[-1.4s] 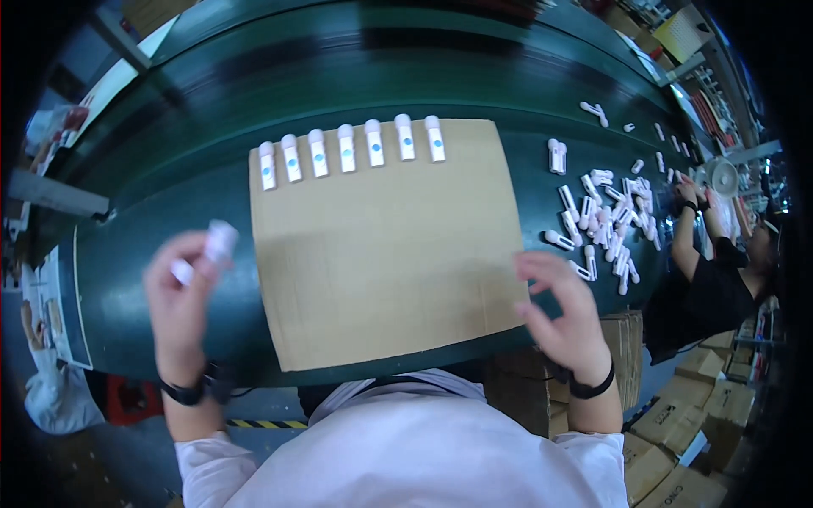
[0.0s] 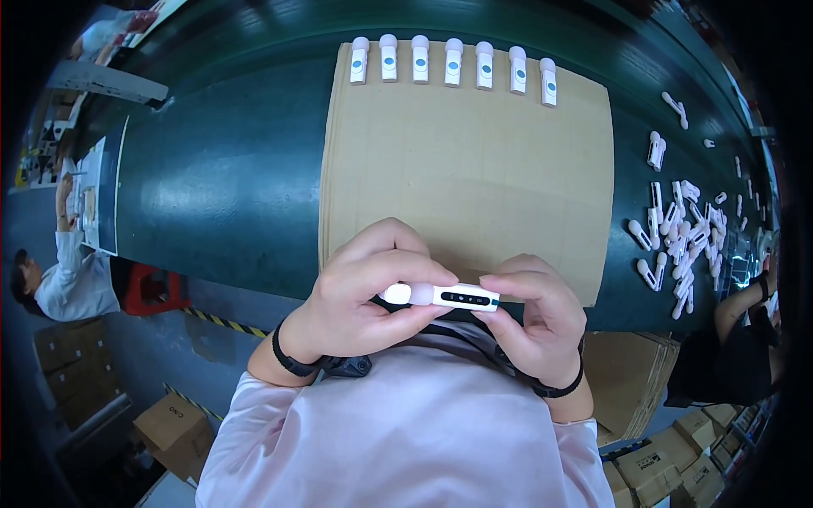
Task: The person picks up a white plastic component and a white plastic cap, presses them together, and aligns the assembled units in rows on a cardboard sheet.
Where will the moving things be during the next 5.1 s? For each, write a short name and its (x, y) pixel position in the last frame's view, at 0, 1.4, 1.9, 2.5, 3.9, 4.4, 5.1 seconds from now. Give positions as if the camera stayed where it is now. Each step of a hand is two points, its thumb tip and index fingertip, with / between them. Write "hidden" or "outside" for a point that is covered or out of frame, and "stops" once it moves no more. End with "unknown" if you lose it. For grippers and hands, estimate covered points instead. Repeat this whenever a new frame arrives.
white plastic wand with rounded cap: (445, 296) (592, 111) (577, 103) (575, 88) stops
white plastic wand with rounded cap: hidden (423, 266) (423, 264) (444, 263) (488, 282) (491, 289) (616, 188)
left hand: (438, 307)/(450, 279) (424, 268)/(424, 257) (421, 266)/(422, 254) (432, 274)/(453, 246) (453, 281)/(469, 261) (464, 288)/(479, 262) (418, 286)/(432, 243)
right hand: (474, 313)/(484, 279) (604, 134)/(602, 122) (584, 131)/(584, 125) (605, 219)/(606, 185) (490, 299)/(502, 268) (487, 298)/(497, 275) (623, 211)/(629, 193)

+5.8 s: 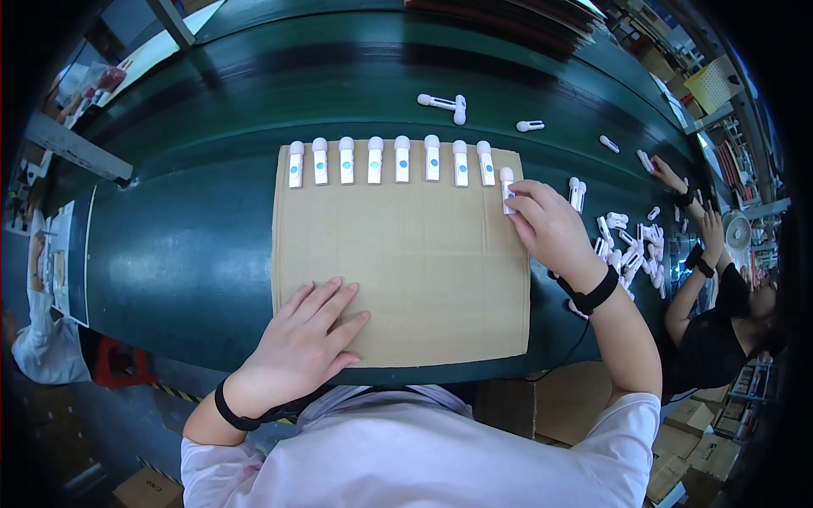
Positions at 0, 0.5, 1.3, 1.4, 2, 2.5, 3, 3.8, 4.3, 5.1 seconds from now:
white plastic wand with rounded cap: (508, 190) (510, 168) stops
white plastic wand with rounded cap: (530, 124) (530, 124) (482, 111) (468, 98) (368, 100) (452, 79) (565, 227) hidden hidden hidden
white plastic wand with rounded cap: (460, 109) (460, 109) (460, 109) (460, 109) (370, 89) (461, 82) (579, 233) hidden hidden hidden
white plastic wand with rounded cap: (437, 102) (437, 102) (437, 102) (437, 102) (352, 91) (304, 74) (243, 267) (385, 381) (376, 376) (380, 374)
left hand: (352, 362)/(363, 320) (351, 361)/(362, 318) (269, 103)/(273, 92) (305, 95)/(309, 85) (349, 105)/(352, 96) (289, 93)/(291, 87) (235, 268)/(233, 249) (373, 395)/(364, 365) (372, 383)/(371, 361) (379, 380)/(384, 361)
right hand: (516, 215)/(514, 205) (516, 197)/(515, 184) (511, 121)/(500, 111) (496, 110)/(487, 102) (408, 107)/(396, 101) (490, 101)/(487, 95) (580, 230)/(586, 213) (398, 384)/(397, 368) stops

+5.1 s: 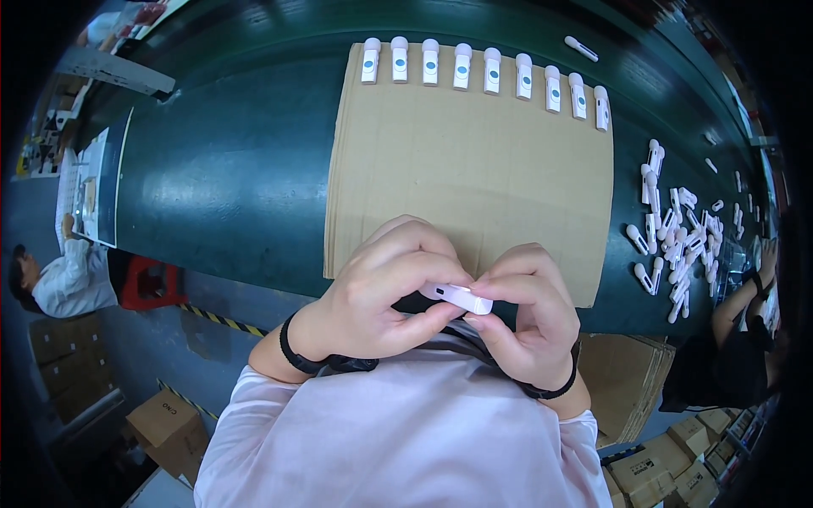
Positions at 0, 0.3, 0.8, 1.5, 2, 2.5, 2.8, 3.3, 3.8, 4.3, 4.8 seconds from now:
white plastic wand with rounded cap: (455, 296) (447, 294) (331, 159) (361, 125) (366, 108) stops
left hand: (448, 305)/(461, 281) (442, 299)/(452, 279) (330, 173)/(329, 159) (357, 156)/(359, 134) (362, 141)/(365, 115) (305, 146)/(303, 119) (280, 156)/(282, 131) (272, 160)/(274, 138) stops
right hand: (464, 311)/(478, 286) (453, 304)/(460, 284) (478, 285)/(488, 236) (477, 288)/(485, 238) (481, 291)/(487, 242) (628, 177)/(629, 152) (602, 99)/(601, 93) (587, 91)/(588, 91) stops

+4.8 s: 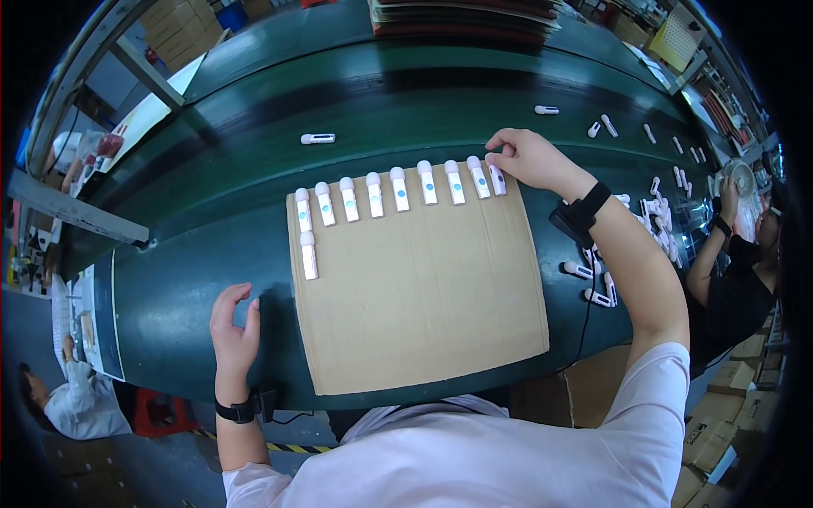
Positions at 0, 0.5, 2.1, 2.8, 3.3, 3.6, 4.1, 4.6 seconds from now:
white plastic wand with rounded cap: (318, 138) (318, 138) (318, 138) (318, 138) (215, 166) (201, 231) (316, 347) (373, 375)
white plastic wand with rounded cap: (546, 110) (546, 110) (546, 110) (468, 105) (468, 103) (537, 174) (416, 393) (365, 415)
right hand: (492, 158)/(493, 152) (484, 188)/(472, 157) (507, 201)/(486, 155) (496, 120)/(479, 98) (489, 109)/(486, 102) (561, 182)/(558, 170) (490, 343)/(494, 325) (430, 380)/(433, 359)

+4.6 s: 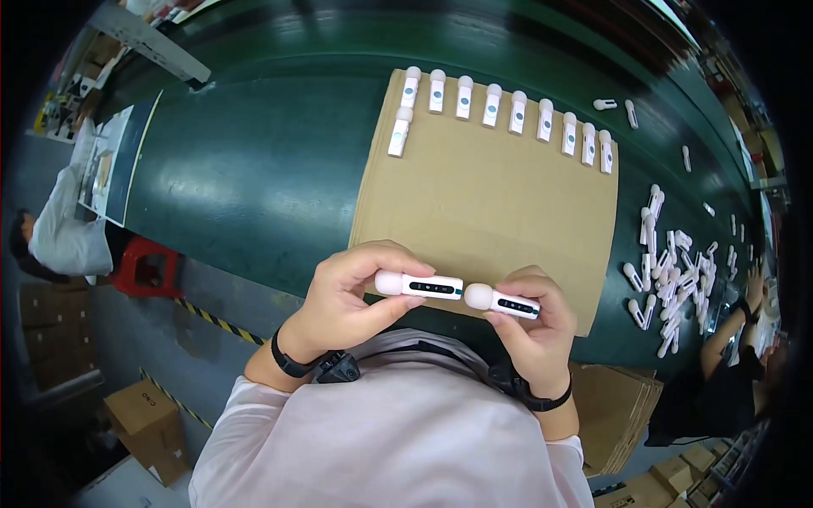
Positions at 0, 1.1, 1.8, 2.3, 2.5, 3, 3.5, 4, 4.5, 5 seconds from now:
white plastic wand with rounded cap: (419, 286) (436, 282) (450, 307) (376, 168) (418, 138) (440, 147) (436, 138) stops
white plastic wand with rounded cap: (502, 302) (515, 298) (475, 335) (594, 197) (510, 140) (463, 145) stops
white plastic wand with rounded cap: (605, 104) (605, 104) (605, 104) (605, 104) (605, 104) (605, 104) (605, 104) (605, 104) (461, 49) (460, 55)
left hand: (417, 299)/(426, 272) (427, 290)/(445, 267) (437, 316)/(459, 295) (376, 182)/(383, 160) (405, 166)/(413, 147) (422, 185)/(433, 173) (426, 177)/(435, 163) (402, 96)/(403, 82) (445, 61)/(436, 53) (426, 78)/(424, 74)
right hand: (483, 314)/(499, 291) (503, 312)/(524, 284) (478, 328)/(491, 301) (592, 215)/(592, 189) (529, 169)/(529, 152) (474, 184)/(470, 172) (469, 189)/(465, 171) (503, 197)/(498, 170) (605, 260)/(617, 233) (579, 240)/(591, 205)

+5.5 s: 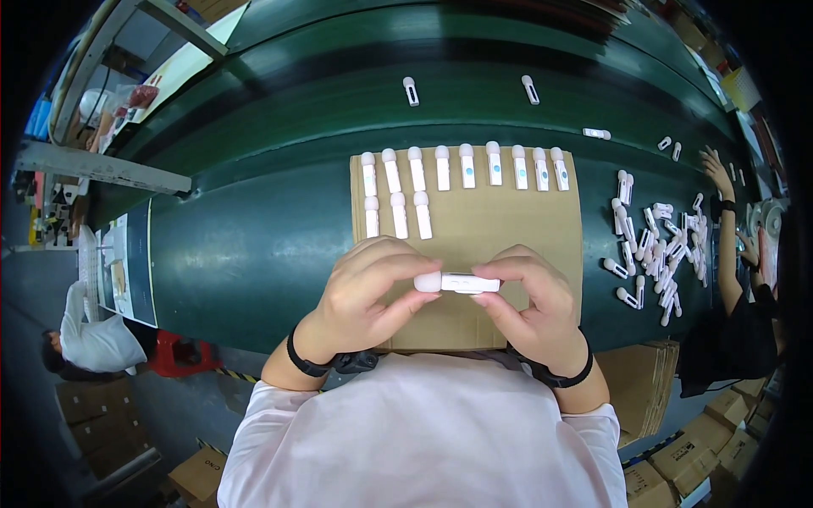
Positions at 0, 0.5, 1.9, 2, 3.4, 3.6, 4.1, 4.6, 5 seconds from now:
white plastic wand with rounded cap: (457, 283) (446, 282) (449, 222) (449, 224) (446, 214) stops
white plastic wand with rounded cap: (410, 90) (410, 90) (410, 90) (410, 90) (348, 114) (390, 211) (446, 278) (433, 281) (422, 277)
left hand: (434, 299)/(431, 267) (438, 294)/(438, 266) (423, 316)/(428, 293) (422, 317)/(428, 294) (347, 133)/(348, 133) (390, 232)/(396, 220) (427, 291)/(426, 261) (437, 304)/(429, 273) (429, 295)/(426, 271)
right hand: (477, 296)/(481, 273) (465, 297)/(473, 271) (466, 243)/(463, 232) (465, 246)/(462, 236) (526, 283)/(524, 261) (478, 282)/(472, 252) (457, 291)/(460, 271) (445, 299)/(453, 273) (460, 297)/(463, 272)

